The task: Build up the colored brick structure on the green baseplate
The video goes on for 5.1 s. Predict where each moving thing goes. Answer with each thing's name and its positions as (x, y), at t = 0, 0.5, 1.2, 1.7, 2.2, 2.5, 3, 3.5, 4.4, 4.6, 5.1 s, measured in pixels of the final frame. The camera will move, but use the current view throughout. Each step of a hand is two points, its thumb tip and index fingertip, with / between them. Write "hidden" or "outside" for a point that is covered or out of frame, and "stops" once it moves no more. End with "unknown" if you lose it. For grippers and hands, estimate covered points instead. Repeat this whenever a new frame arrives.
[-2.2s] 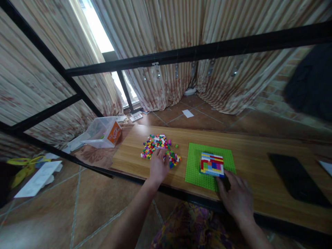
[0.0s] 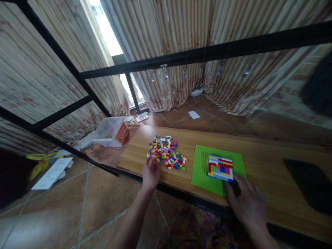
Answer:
small red brick: hidden hidden hidden hidden (199, 160) (216, 164) (216, 165) hidden hidden hidden hidden
left hand: (157, 163)/(159, 159) (155, 150)/(158, 146) (160, 147)/(159, 149) (160, 146)/(160, 147) (196, 160)/(200, 160) (211, 164)/(217, 165) (212, 165)/(218, 166) (211, 171)/(216, 166) (151, 163)/(153, 159) (157, 160)/(156, 155) (154, 161)/(157, 158)

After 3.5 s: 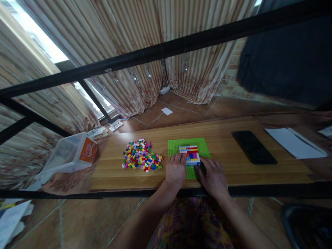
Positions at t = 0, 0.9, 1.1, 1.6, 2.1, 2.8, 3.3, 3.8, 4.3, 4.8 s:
left hand: (184, 162)/(186, 156) (128, 174)/(129, 168) (133, 168)/(132, 163) (131, 171)/(133, 166) (134, 171)/(133, 167) (135, 171)/(135, 166) (138, 150)/(139, 145) (143, 145)/(143, 143) (177, 160)/(179, 147) (181, 160)/(181, 146)

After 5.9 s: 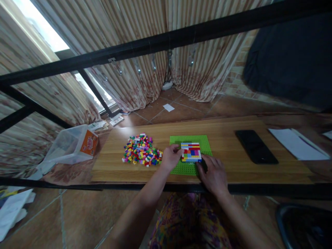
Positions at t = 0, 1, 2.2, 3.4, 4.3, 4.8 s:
left hand: (183, 150)/(180, 146) (141, 151)/(143, 148) (137, 141)/(138, 141) (191, 151)/(194, 152) (189, 153)/(189, 154) (189, 159)/(190, 151)

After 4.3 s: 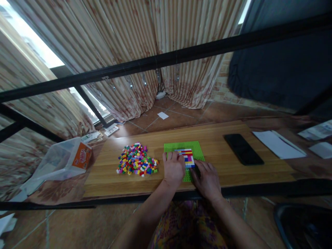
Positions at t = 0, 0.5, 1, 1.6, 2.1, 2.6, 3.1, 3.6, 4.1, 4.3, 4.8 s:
small magenta brick: hidden hidden hidden (144, 150) (144, 150) (146, 150) (193, 139) (190, 160) (189, 159) (192, 156) (191, 155)
left hand: (183, 160)/(183, 160) (183, 166)/(184, 158) (150, 182)/(151, 172) (108, 175)/(107, 169) (110, 175)/(113, 170) stops
right hand: (192, 170)/(193, 162) (192, 170)/(193, 162) (192, 171)/(194, 163) (200, 170)/(201, 163) (155, 153)/(151, 152) (147, 149)/(146, 153) (191, 138)/(191, 138) (192, 161)/(191, 160) (191, 158)/(189, 157) (194, 158)/(192, 157) (191, 157)/(192, 154)

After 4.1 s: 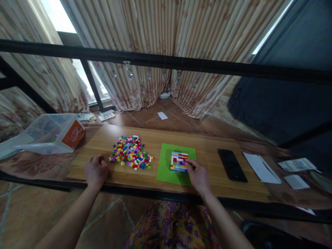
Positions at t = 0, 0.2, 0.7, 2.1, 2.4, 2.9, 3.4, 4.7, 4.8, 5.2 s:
right hand: (186, 163)/(184, 161) (189, 163)/(187, 162) (187, 161)/(187, 159) (202, 159)/(198, 161) (183, 167)/(181, 166) (150, 171)/(147, 168) (154, 175)/(152, 176) (178, 162)/(175, 162) stops

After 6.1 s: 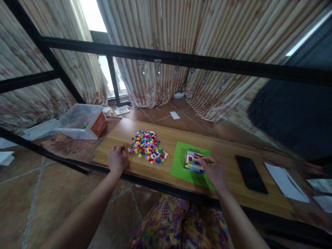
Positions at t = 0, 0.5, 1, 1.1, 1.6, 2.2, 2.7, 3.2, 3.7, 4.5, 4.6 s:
small dark green brick: hidden hidden hidden hidden hidden hidden hidden (190, 169) (197, 161) (193, 159) (193, 160)
right hand: (199, 158)/(200, 161) (173, 168)/(170, 168) (162, 160)/(161, 155) (161, 158)/(160, 153) (166, 157)/(165, 156) (165, 153)/(160, 154) (160, 150)/(158, 149) (190, 171)/(187, 168) (200, 163)/(197, 162) (196, 162)/(192, 162) (195, 163)/(191, 161)

